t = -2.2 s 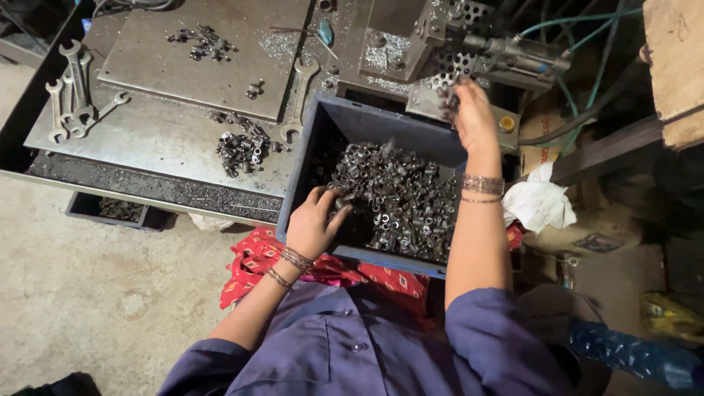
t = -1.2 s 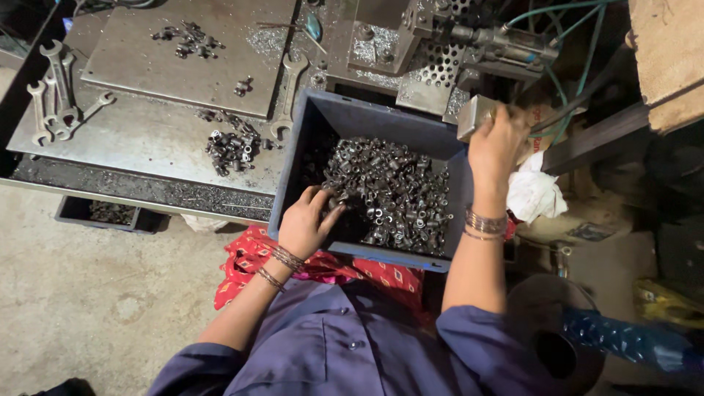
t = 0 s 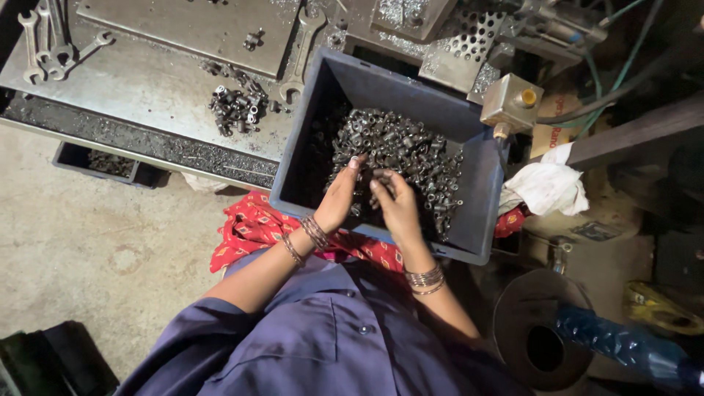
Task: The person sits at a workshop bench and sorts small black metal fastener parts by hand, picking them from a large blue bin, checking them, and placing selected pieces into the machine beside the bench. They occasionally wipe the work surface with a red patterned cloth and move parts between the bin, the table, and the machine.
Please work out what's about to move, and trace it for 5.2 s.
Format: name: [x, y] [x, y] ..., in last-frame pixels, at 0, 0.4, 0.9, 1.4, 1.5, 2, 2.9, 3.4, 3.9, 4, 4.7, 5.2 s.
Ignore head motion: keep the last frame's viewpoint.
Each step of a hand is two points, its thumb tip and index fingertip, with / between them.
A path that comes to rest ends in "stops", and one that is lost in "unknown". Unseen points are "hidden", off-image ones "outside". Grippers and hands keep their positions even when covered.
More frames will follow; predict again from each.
handful of black metal fasteners: [368, 185] [384, 180] [380, 185] [380, 187] [380, 186] [381, 182] [379, 187] [383, 181] [456, 90] [455, 73] [480, 14] [456, 92]
left hand: [350, 166]/[363, 159] [362, 179]/[362, 171] [374, 203]/[378, 191] [378, 208]/[376, 191] [378, 209]/[376, 193] [381, 208]/[377, 194] [377, 209]/[379, 189] [372, 212]/[379, 194] [361, 211]/[372, 189] stops
right hand: [374, 183]/[373, 174] [397, 176]/[389, 169] [384, 185]/[378, 178] [381, 184]/[374, 179] [381, 184]/[374, 180] [382, 183]/[376, 174] [381, 184]/[374, 179] [382, 181]/[380, 172] [467, 77]/[461, 76] [469, 49]/[462, 52] outside [454, 86]/[452, 76]

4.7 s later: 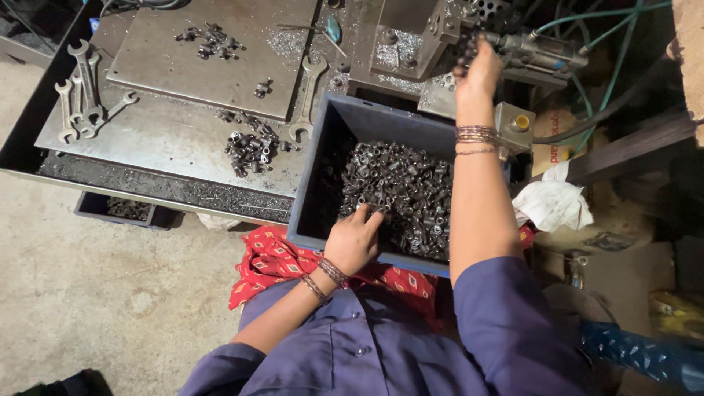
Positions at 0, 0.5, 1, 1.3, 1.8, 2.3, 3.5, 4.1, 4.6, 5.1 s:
handful of black metal fasteners: [466, 51] [452, 121] [473, 50] [473, 45] hidden hidden hidden hidden hidden hidden
left hand: [374, 234]/[379, 218] [374, 237]/[381, 219] [373, 240]/[380, 219] [374, 239]/[381, 220] [373, 241]/[379, 220] [371, 232]/[373, 215] [375, 229]/[371, 202] [370, 214]/[361, 198] [377, 220]/[367, 198] [379, 222]/[367, 197]
right hand: [480, 25]/[471, 36] [450, 115]/[447, 107] [483, 34]/[485, 35] [483, 26]/[467, 32] [518, 145]/[520, 125] [503, 153]/[502, 130] [383, 215]/[381, 203] [377, 225]/[375, 211] stops

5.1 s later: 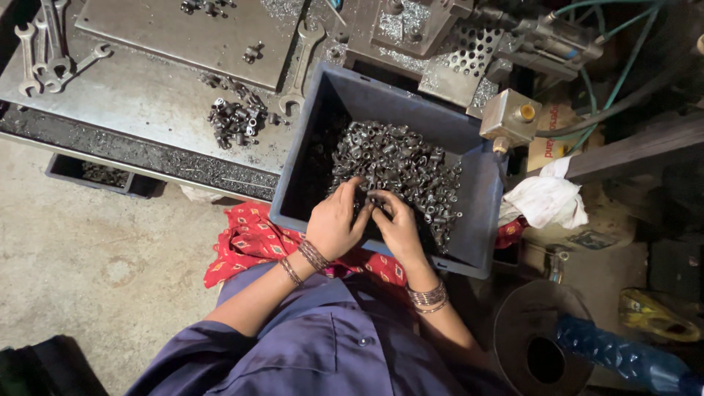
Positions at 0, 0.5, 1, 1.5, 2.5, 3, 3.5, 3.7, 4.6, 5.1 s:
handful of black metal fasteners: [371, 200] [372, 198] [372, 196] [373, 198] [460, 84] [485, 25] [482, 56] [491, 27] hidden hidden
left hand: [369, 206]/[359, 179] [368, 206]/[359, 179] [369, 205]/[362, 180] [370, 207]/[364, 185] [375, 202]/[364, 176] [378, 201]/[368, 180] [378, 207]/[371, 187] [378, 205]/[371, 186] [378, 212]/[372, 195] [354, 202]/[355, 189]
right hand: [372, 208]/[370, 194] [373, 208]/[370, 194] [373, 206]/[373, 191] [373, 206]/[373, 191] [475, 63]/[467, 68] outside/[492, 15] [491, 42]/[493, 28] [498, 6]/[503, 1] [534, 127]/[527, 116] [489, 176]/[486, 153]

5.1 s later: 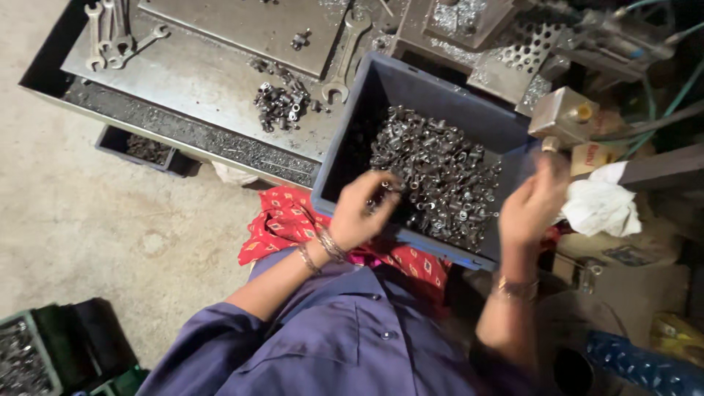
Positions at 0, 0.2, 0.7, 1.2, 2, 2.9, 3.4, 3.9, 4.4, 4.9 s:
bunch of small black metal fasteners: [275, 106] [275, 106] [266, 98] [245, 100] [404, 193] [399, 203] [410, 195] [403, 191] [408, 197] [413, 187]
few small black metal fasteners: hidden hidden hidden hidden hidden [352, 171] [366, 184] [373, 194] [372, 193] [379, 172]
left hand: [391, 195]/[393, 182] [316, 130]/[312, 115] [276, 100]/[259, 85] [255, 81]/[245, 81] [404, 180]/[404, 173] [350, 146]/[364, 154] [374, 162]/[376, 156] [385, 167]/[389, 170] [382, 161]/[387, 174] [389, 173]/[389, 175]
right hand: [532, 180]/[532, 155] [460, 211]/[452, 193] [443, 209]/[436, 197] [441, 208]/[434, 197] [425, 187]/[409, 183] [409, 199]/[397, 177] [421, 180]/[404, 162] [401, 194]/[408, 172] [407, 200]/[412, 172] [417, 180]/[414, 172]

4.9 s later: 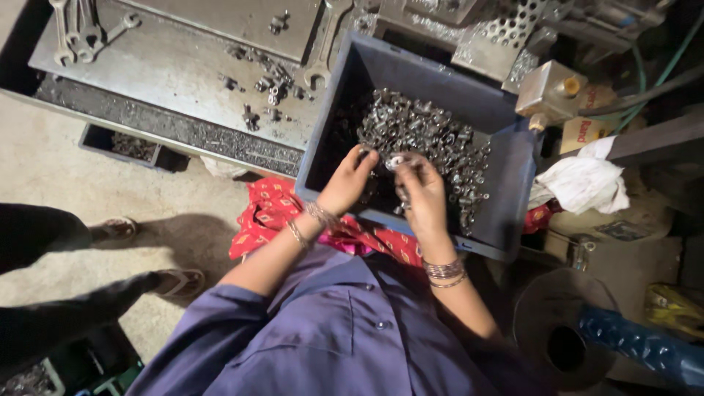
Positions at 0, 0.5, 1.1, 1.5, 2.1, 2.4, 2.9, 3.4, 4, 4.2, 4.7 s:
bunch of small black metal fasteners: [399, 171] [503, 21] [504, 66] [509, 57] [507, 0] [507, 17] [512, 26] hidden hidden hidden hidden
left hand: [377, 157]/[377, 160] [373, 175]/[374, 158] [374, 171]/[372, 158] [371, 171]/[371, 158] stops
right hand: [405, 163]/[402, 155] outside [517, 31]/[504, 41] [517, 38]/[520, 29] outside outside outside [585, 105]/[586, 83] [572, 103]/[565, 88] [574, 98]/[567, 83] [420, 180]/[418, 154]

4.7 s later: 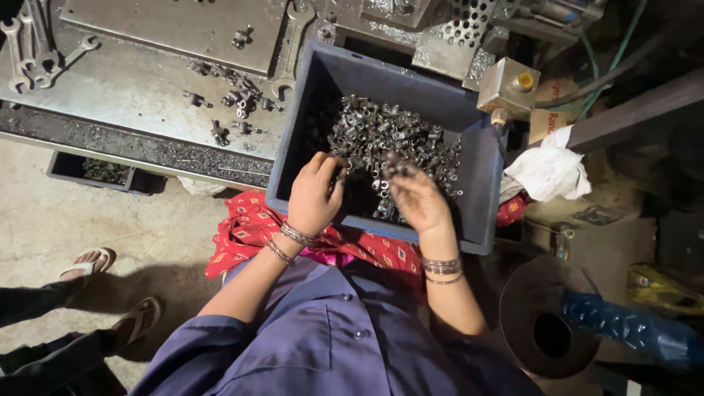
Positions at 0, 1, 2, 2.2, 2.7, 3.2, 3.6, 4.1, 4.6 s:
handful of black metal fasteners: [394, 168] [387, 181] [382, 186] [382, 186] [381, 185] [381, 185] [382, 184] [405, 156] [456, 10]
right hand: [395, 182]/[391, 157] [395, 175]/[386, 166] [386, 175]/[379, 173] [385, 175]/[378, 174] [385, 176]/[376, 174] [385, 176]/[377, 174] [386, 176]/[379, 175] [411, 137]/[404, 147] outside

